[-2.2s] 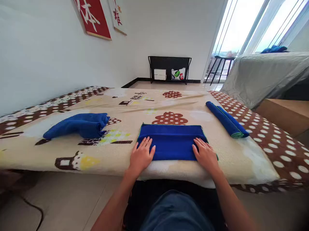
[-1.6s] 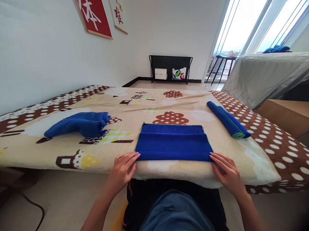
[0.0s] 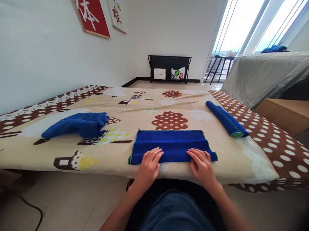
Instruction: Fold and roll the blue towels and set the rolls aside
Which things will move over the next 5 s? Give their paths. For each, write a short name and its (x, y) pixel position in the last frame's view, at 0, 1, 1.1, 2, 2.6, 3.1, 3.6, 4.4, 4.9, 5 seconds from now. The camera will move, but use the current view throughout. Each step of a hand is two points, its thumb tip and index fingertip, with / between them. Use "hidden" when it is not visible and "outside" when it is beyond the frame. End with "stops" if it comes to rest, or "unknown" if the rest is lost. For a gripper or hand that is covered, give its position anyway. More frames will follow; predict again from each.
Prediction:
left hand: (155, 162)/(165, 153) (175, 157)/(177, 148) (175, 153)/(176, 147) (167, 148)/(168, 141) (147, 146)/(147, 139) (169, 146)/(168, 139) (172, 146)/(174, 139) (169, 145)/(170, 137) (146, 140)/(145, 133) (146, 140)/(145, 133)
right hand: (194, 160)/(187, 153) (178, 154)/(174, 148) (176, 152)/(173, 146) (178, 147)/(177, 141) (196, 145)/(196, 139) (178, 145)/(178, 139) unknown

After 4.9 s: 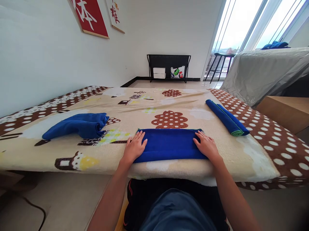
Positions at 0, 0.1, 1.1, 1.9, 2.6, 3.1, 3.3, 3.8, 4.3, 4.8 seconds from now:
left hand: (146, 140)/(145, 133) (146, 140)/(146, 133) (135, 157)/(142, 156) (152, 150)/(150, 142) (169, 155)/(170, 146) (164, 148)/(165, 143) (166, 145)/(165, 139) (147, 141)/(144, 134) (142, 142)/(143, 136) (132, 162)/(137, 155)
right hand: (195, 139)/(195, 134) (196, 139)/(197, 135) (210, 159)/(205, 156) (196, 151)/(196, 143) (182, 152)/(182, 146) (180, 149)/(178, 144) (179, 144)/(179, 139) (198, 140)/(198, 135) (201, 141)/(203, 134) (214, 160)/(209, 152)

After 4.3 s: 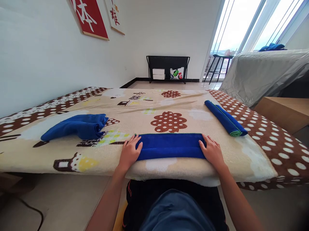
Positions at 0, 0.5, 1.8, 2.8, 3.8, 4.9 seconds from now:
left hand: (142, 142)/(142, 137) (131, 163)/(136, 156) (138, 155)/(145, 148) (170, 156)/(173, 146) (143, 160)/(148, 148) (152, 153)/(157, 144)
right hand: (200, 141)/(202, 135) (213, 160)/(208, 152) (203, 153)/(197, 146) (174, 155)/(171, 145) (200, 156)/(196, 145) (189, 152)/(183, 142)

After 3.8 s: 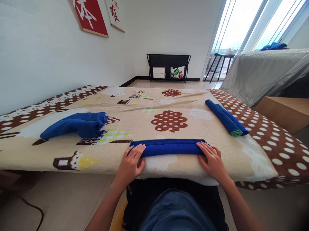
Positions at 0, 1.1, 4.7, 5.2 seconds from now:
left hand: (143, 159)/(148, 147) (152, 152)/(158, 143) (186, 164)/(186, 154) (183, 162)/(185, 157)
right hand: (200, 155)/(196, 144) (190, 151)/(183, 141) unknown

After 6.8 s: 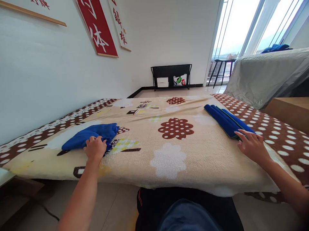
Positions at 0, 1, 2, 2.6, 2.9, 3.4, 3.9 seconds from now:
large blue towel: (91, 135) (153, 145) (212, 126) (222, 128) (225, 131) (218, 133) (196, 151)
crumpled blue towel: hidden hidden (146, 146) (143, 134) (125, 136) (84, 142) (84, 142)
left hand: (106, 140)/(103, 140) (177, 148)/(177, 148) (172, 149)/(171, 142) (132, 137)/(137, 128) unknown
right hand: (241, 141)/(234, 133) (175, 155)/(181, 155) (243, 113)/(238, 110) (236, 120)/(236, 116) (244, 122)/(244, 119) (228, 124)/(228, 120) (192, 162)/(197, 166)

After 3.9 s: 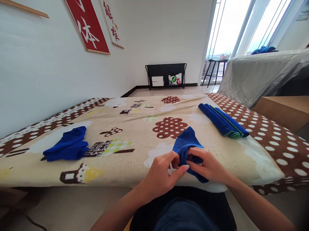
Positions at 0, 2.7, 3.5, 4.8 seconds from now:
large blue towel: (188, 151) (172, 112) (176, 143) (173, 151)
left hand: (186, 167)/(180, 169) (137, 111)/(136, 113) (132, 155)/(139, 142) (138, 138)/(135, 136)

